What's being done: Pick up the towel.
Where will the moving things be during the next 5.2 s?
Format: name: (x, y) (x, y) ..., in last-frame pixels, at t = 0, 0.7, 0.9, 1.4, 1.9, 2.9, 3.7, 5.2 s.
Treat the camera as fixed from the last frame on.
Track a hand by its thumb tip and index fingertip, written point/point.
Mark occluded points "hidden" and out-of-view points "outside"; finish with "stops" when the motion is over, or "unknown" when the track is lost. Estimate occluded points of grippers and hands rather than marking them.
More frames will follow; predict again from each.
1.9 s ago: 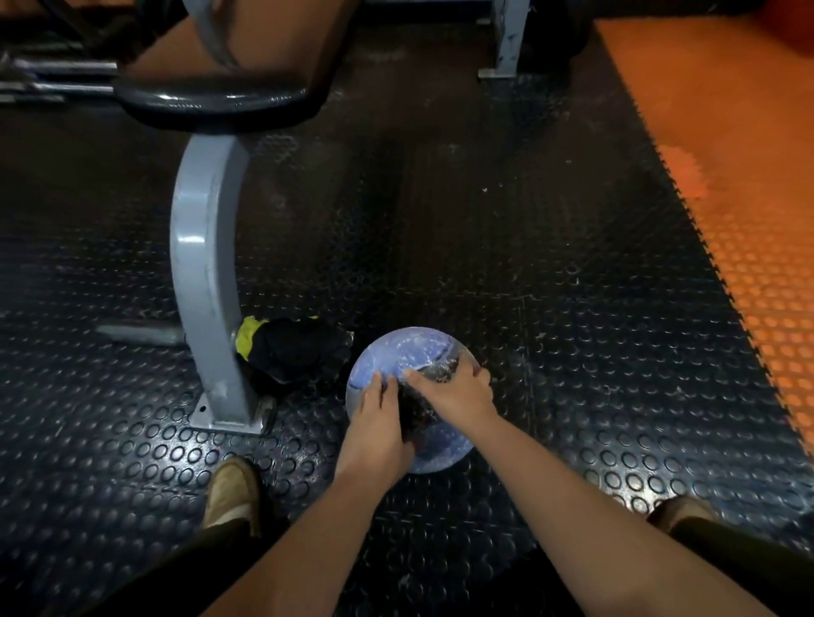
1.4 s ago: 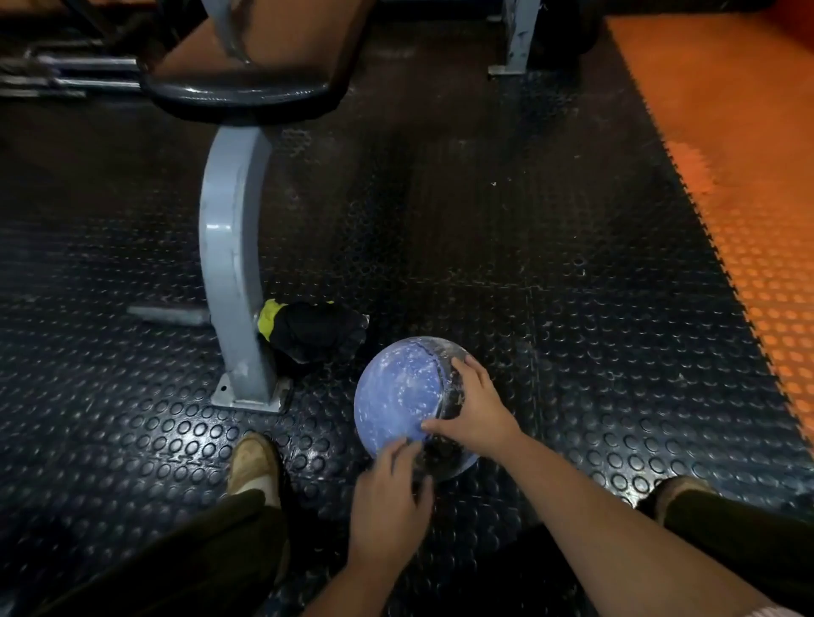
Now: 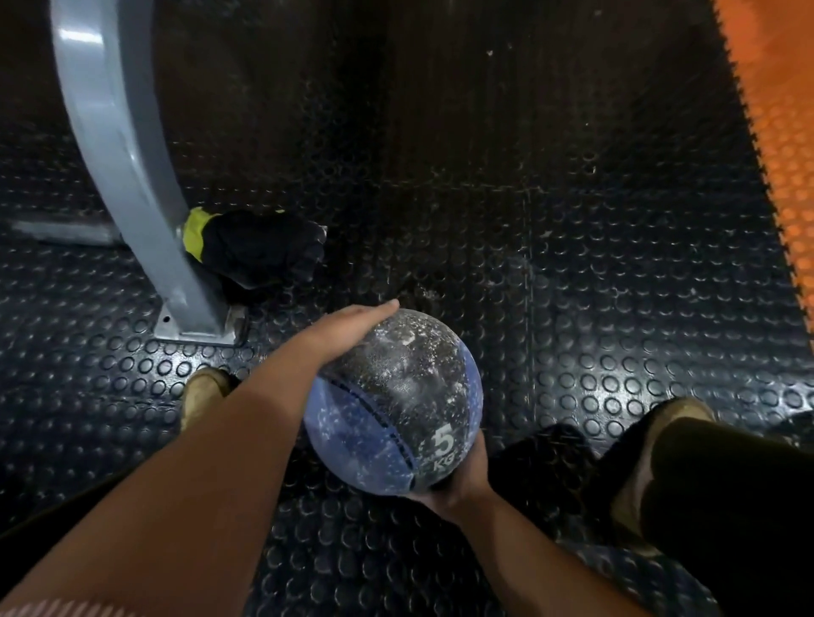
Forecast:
blue and black medicine ball: (393, 401) (462, 452) (460, 473) (422, 469) (435, 483) (447, 439) (442, 471) (465, 608)
black and yellow-green towel: (254, 246) (254, 246) (254, 246) (254, 246) (254, 246) (248, 241) (339, 234) (547, 390)
left hand: (401, 296)/(387, 312) (405, 370)/(424, 406) (391, 398)/(424, 437) (415, 388)/(422, 368) (419, 369)/(410, 349) (316, 280)/(282, 221) (297, 201)/(309, 162) (482, 240)/(528, 254)
right hand: (456, 403)/(405, 416) (549, 407)/(503, 444) (534, 415)/(511, 456) (485, 403)/(490, 441) (438, 414)/(459, 377) (442, 340)/(447, 344) (422, 400)/(437, 390) (488, 334)/(499, 335)

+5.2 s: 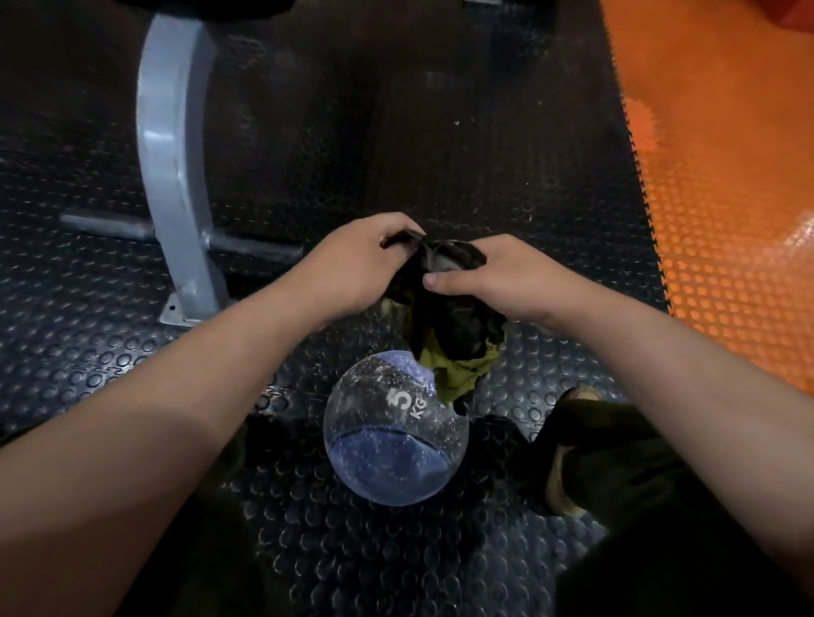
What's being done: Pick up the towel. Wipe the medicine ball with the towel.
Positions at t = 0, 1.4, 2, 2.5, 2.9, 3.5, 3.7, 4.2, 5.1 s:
black and yellow-green towel: (449, 318) (474, 325) (465, 324) (487, 358) (516, 386) (510, 460) (494, 512) (445, 490) (441, 471)
left hand: (417, 234)/(438, 243) (453, 313)/(444, 286) (464, 309)/(447, 281) (395, 432)/(391, 359) (398, 463)/(404, 370) (406, 465)/(387, 374) (396, 460)/(386, 374) (384, 451)/(390, 374) (400, 469)/(389, 382)
right hand: (417, 280)/(425, 288) (432, 279)/(429, 301) (433, 258)/(424, 300) (471, 341)/(442, 311) (481, 343)/(488, 367) (450, 420)/(471, 391) (452, 449)/(464, 450) (428, 418)/(442, 432) (424, 409)/(422, 378)

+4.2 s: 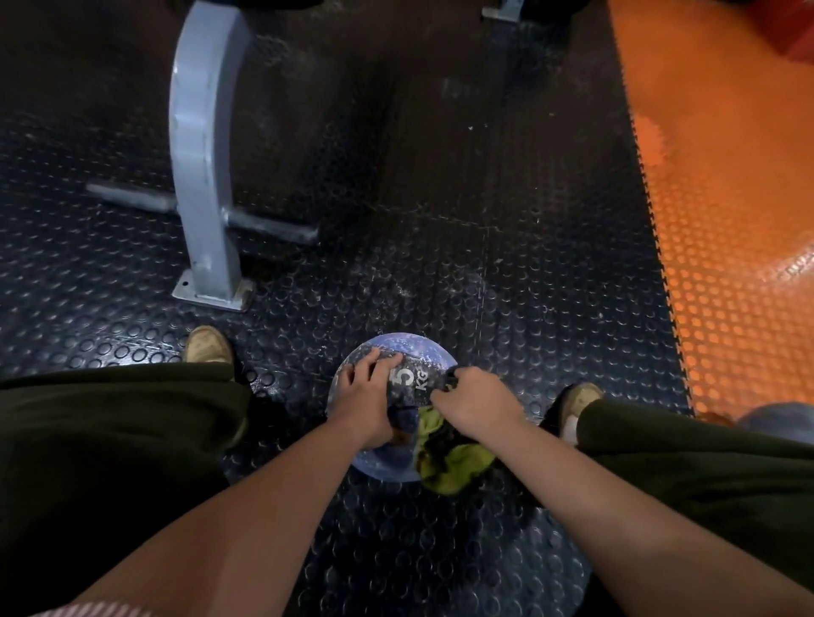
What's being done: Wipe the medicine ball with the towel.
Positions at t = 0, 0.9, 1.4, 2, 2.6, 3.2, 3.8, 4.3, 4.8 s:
black and yellow-green towel: (450, 448) (448, 435) (430, 434) (438, 450) (457, 450) (451, 459) (449, 462) (430, 462) (434, 453)
left hand: (388, 424)/(398, 350) (403, 442)/(396, 358) (386, 439)/(397, 354) (387, 441)/(399, 353) (409, 442)/(399, 354) (394, 440)/(389, 347) (395, 442)/(388, 352) (396, 446)/(380, 351) (396, 436)/(369, 346)
right hand: (434, 390)/(447, 404) (430, 383)/(429, 354) (421, 419)/(423, 396) (428, 412)/(424, 396) (445, 399)/(432, 391) (432, 403)/(428, 384) (428, 398)/(426, 380) (430, 412)/(432, 390) (427, 391)/(430, 381)

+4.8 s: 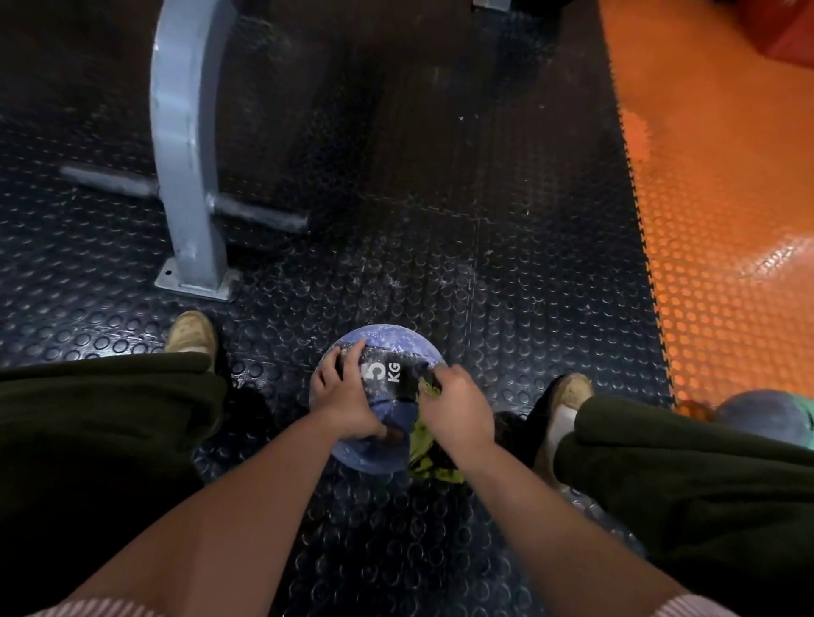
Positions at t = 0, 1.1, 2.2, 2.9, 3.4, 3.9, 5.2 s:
black and yellow-green towel: (427, 443) (426, 433) (395, 427) (450, 433) (447, 432) (447, 431) (441, 447)
left hand: (389, 426)/(361, 337) (368, 429)/(358, 346) (380, 429)/(350, 347) (402, 437)/(371, 346) (404, 434)/(370, 348) (407, 435)/(369, 347) (406, 425)/(357, 338)
right hand: (421, 381)/(423, 371) (415, 369)/(410, 371) (390, 373)/(383, 364) (441, 376)/(433, 369) (439, 372)/(431, 369) (441, 372)/(432, 372) (441, 387)/(433, 373)

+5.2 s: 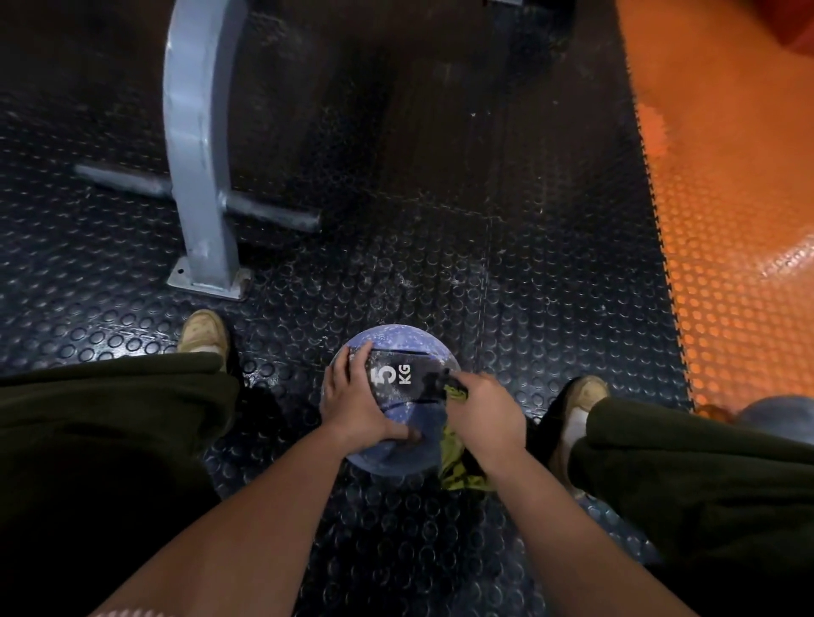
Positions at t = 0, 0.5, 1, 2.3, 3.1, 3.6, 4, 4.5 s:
black and yellow-green towel: (455, 452) (445, 452) (452, 454) (452, 418) (412, 432) (436, 422) (437, 434) (430, 438)
left hand: (419, 428)/(369, 339) (404, 418)/(375, 336) (410, 416)/(384, 336) (423, 439)/(378, 352) (395, 418)/(375, 353) (389, 415)/(375, 345) (406, 416)/(375, 344) (404, 419)/(378, 344)
right hand: (456, 390)/(447, 376) (429, 397)/(426, 371) (430, 405)/(427, 382) (455, 360)/(446, 355) (400, 364)/(397, 361) (441, 364)/(434, 349) (425, 375)/(417, 359) (418, 378)/(412, 361)

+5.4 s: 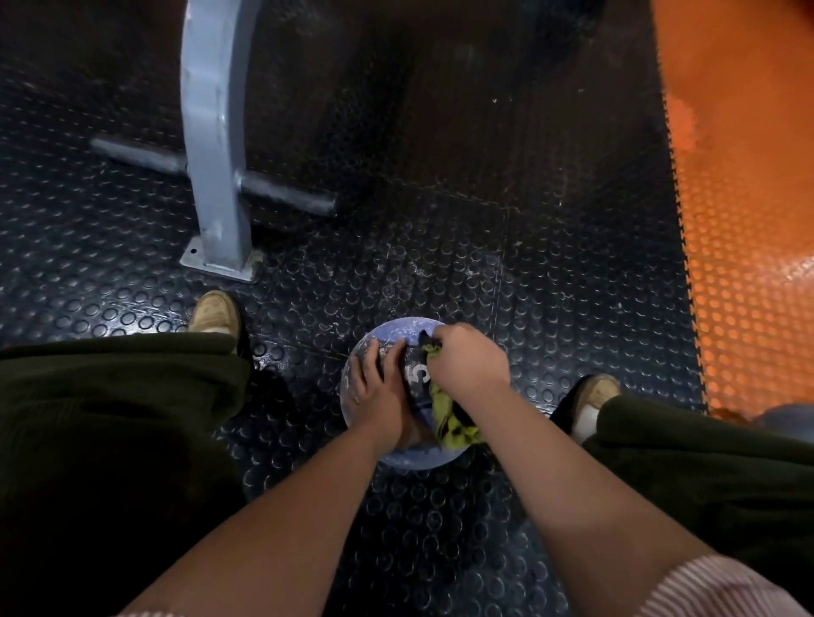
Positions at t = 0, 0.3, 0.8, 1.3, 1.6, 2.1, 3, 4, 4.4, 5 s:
black and yellow-green towel: (446, 410) (446, 453) (451, 413) (451, 414) (442, 409) (438, 405) (469, 416) (447, 434) (444, 451) (467, 408)
left hand: (414, 404)/(396, 334) (412, 400)/(397, 328) (433, 416)/(388, 333) (431, 418)/(396, 336) (426, 418)/(398, 335) (437, 423)/(395, 336) (441, 423)/(401, 336) (422, 413)/(389, 328) (415, 401)/(384, 327) (434, 421)/(384, 333)
right hand: (441, 350)/(431, 340) (433, 390)/(429, 374) (440, 351)/(431, 339) (442, 353)/(433, 344) (434, 344)/(426, 335) (433, 341)/(426, 334) (463, 356)/(454, 344) (456, 375)/(460, 362) (443, 389)/(443, 368) (472, 350)/(466, 343)

